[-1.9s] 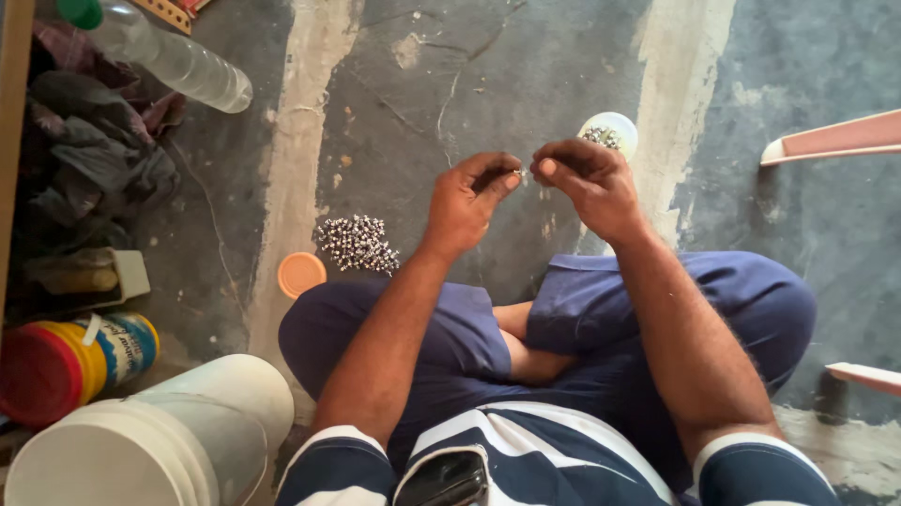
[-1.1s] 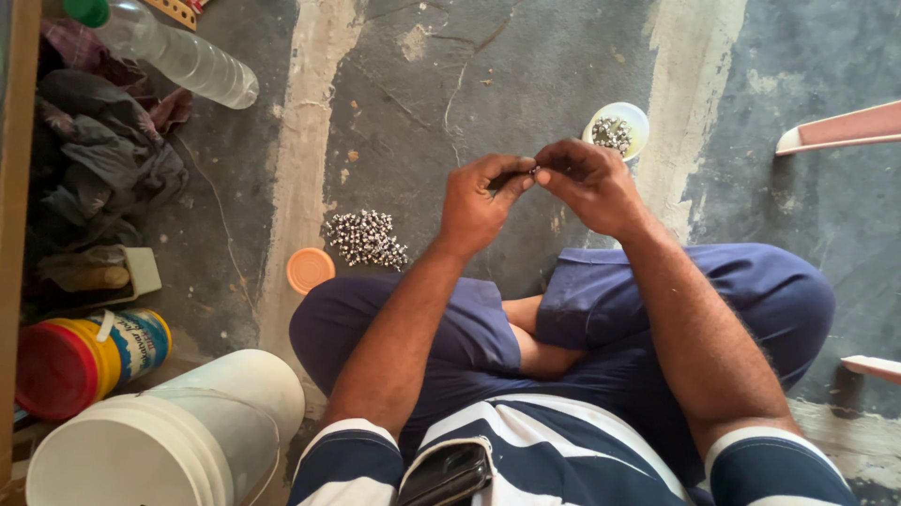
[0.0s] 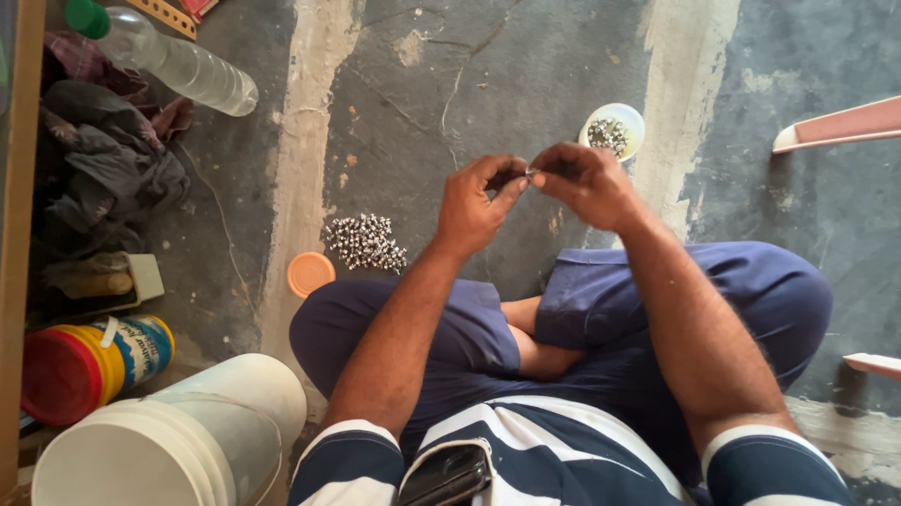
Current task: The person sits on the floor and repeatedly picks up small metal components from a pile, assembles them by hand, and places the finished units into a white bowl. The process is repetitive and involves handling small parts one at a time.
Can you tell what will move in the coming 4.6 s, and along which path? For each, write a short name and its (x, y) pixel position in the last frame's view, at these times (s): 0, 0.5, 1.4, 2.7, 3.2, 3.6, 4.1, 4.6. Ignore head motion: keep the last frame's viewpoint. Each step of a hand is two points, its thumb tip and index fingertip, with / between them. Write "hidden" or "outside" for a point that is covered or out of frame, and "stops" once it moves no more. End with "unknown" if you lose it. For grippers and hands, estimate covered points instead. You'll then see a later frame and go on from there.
handful of small metal screws: hidden hidden hidden (520, 174) (512, 219) (515, 215) (506, 205) (501, 204)
left hand: (523, 179)/(519, 161) (389, 191)/(391, 182) (379, 211)/(381, 198) (519, 175)/(521, 165) (515, 186)/(523, 204) (528, 194)/(539, 193) (541, 204)/(538, 202) (532, 201)/(531, 195)
right hand: (541, 180)/(541, 173) (617, 138)/(630, 130) (575, 159)/(587, 141) (541, 191)/(541, 173) (551, 197)/(547, 178) (545, 202)/(546, 187) (548, 198)/(541, 186) (551, 199)/(551, 186)

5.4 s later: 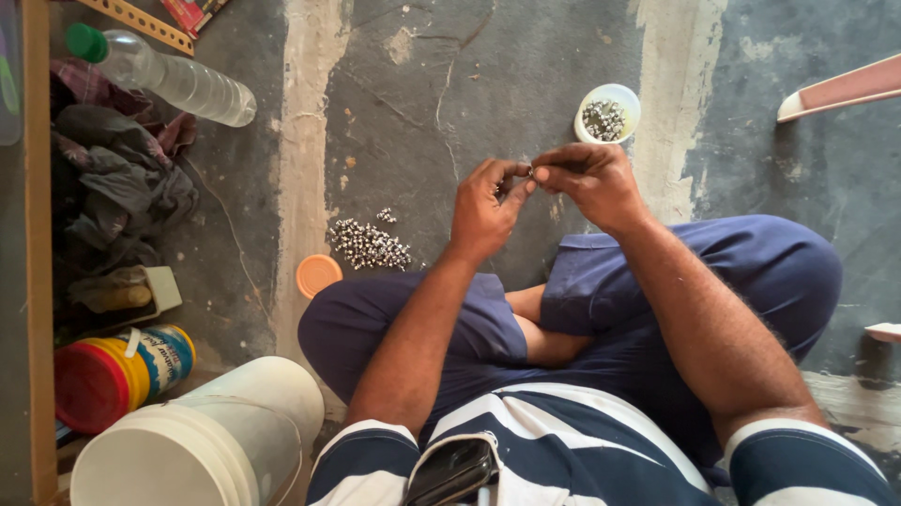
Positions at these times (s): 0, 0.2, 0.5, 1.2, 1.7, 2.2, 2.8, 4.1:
handful of small metal screws: (501, 187) (504, 196) (503, 204) (500, 205) (498, 206) stops

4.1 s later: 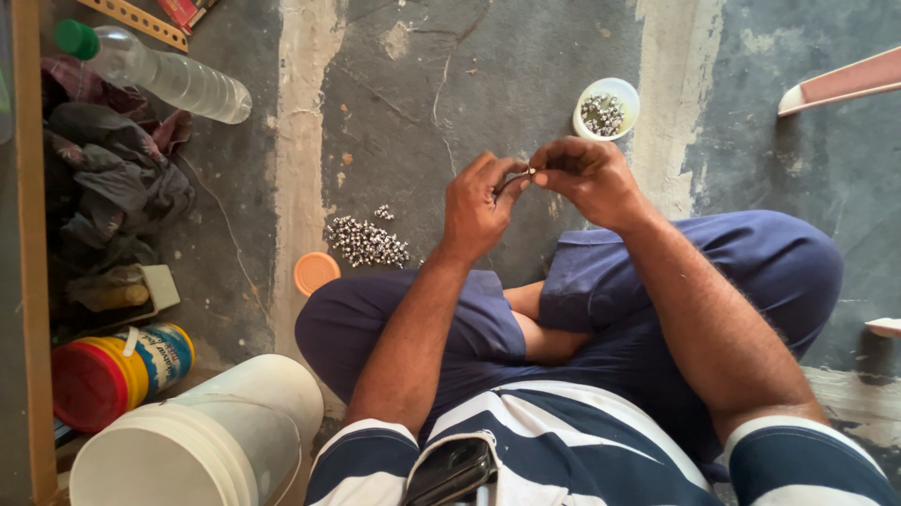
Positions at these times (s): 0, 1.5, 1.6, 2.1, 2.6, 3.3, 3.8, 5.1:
right hand: (539, 179)/(536, 164) (525, 184)/(522, 173) (523, 183)/(521, 174) (524, 183)/(523, 173) (521, 178)/(520, 181) (530, 185)/(541, 165) (533, 182)/(542, 163) (530, 177)/(527, 175)

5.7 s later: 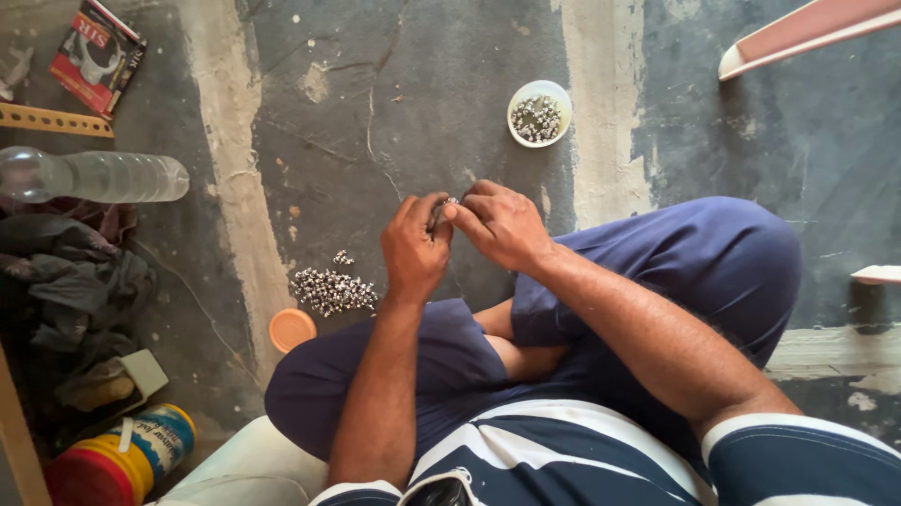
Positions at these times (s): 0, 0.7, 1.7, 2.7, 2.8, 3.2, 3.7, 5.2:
small white bowl of metal parts: (539, 114) (539, 114) (539, 114) (539, 114) (539, 114) (539, 113) (482, 183) (482, 183)
handful of small metal screws: (429, 229) (438, 230) (432, 230) (437, 235) (435, 230) (420, 228) (398, 215) (382, 220)
small metal screw assembly: (450, 201) (455, 203) (455, 198) (456, 204) (453, 200) (447, 197) (425, 184) (406, 181)
left hand: (450, 208)/(444, 195) (456, 210)/(453, 198) (451, 206)/(446, 196) (455, 210)/(451, 200) (453, 209)/(450, 197) (444, 202)/(439, 193) (423, 194)/(416, 185) (408, 191)/(403, 185)
right hand: (446, 211)/(466, 213) (457, 200)/(468, 199) (467, 204)/(458, 194) (460, 207)/(462, 201) (461, 201)/(462, 194) (560, 120)/(574, 93) (541, 161)/(537, 152) (529, 208)/(493, 198)

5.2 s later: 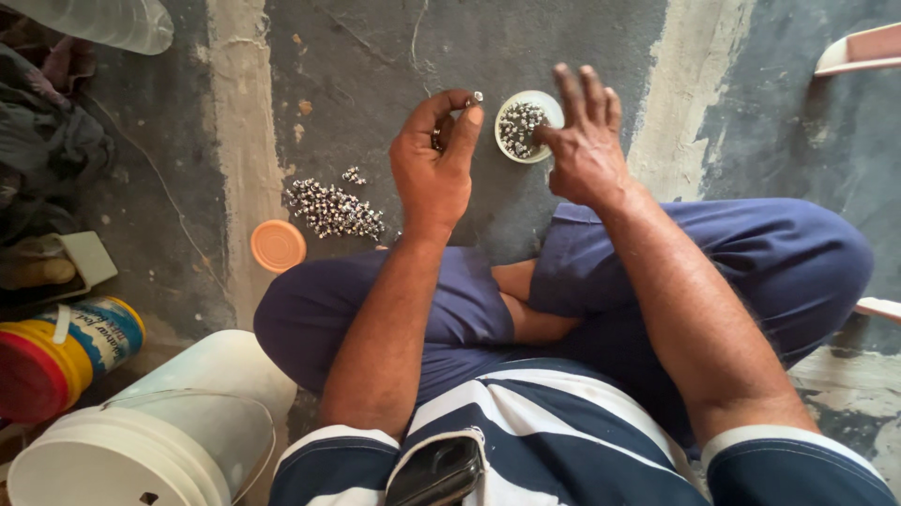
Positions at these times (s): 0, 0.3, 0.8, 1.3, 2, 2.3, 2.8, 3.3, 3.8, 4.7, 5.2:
small white bowl of metal parts: (529, 126) (529, 126) (529, 126) (531, 127) (524, 142) stops
right hand: (572, 167)/(536, 146) (571, 161)/(543, 127) (570, 167)/(542, 119) (574, 164)/(538, 115) (528, 206)/(531, 165) (595, 132)/(572, 110) (540, 141)/(552, 67) (524, 127)/(537, 47) (537, 134)/(536, 52) (549, 118)/(544, 110) (537, 134)/(517, 134)

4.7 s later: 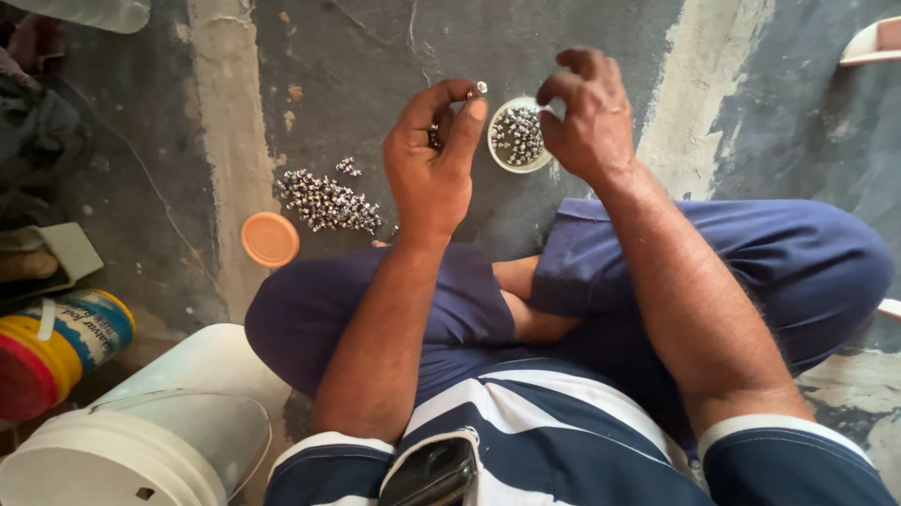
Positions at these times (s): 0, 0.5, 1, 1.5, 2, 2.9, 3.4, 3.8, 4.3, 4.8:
small metal screw assembly: (480, 89) (482, 83) (480, 82) (480, 85) (481, 88) (479, 83) (486, 84) (519, 108) (532, 124) (530, 125)
left hand: (480, 105)/(474, 91) (481, 101)/(475, 87) (482, 98)/(475, 84) (478, 100)/(475, 87) (481, 102)/(475, 89) (479, 98)/(470, 85) (480, 99)/(473, 85) (514, 127)/(508, 114) (532, 139)/(525, 128) (531, 139)/(525, 125)
right hand: (550, 111)/(545, 102) (538, 128)/(516, 126) (565, 118)/(533, 115) (506, 123)/(496, 121) (501, 119)/(500, 119) (508, 125)/(505, 115) (502, 116)/(499, 87) (527, 133)/(532, 122) (543, 118)/(535, 116) (536, 117)/(528, 121)

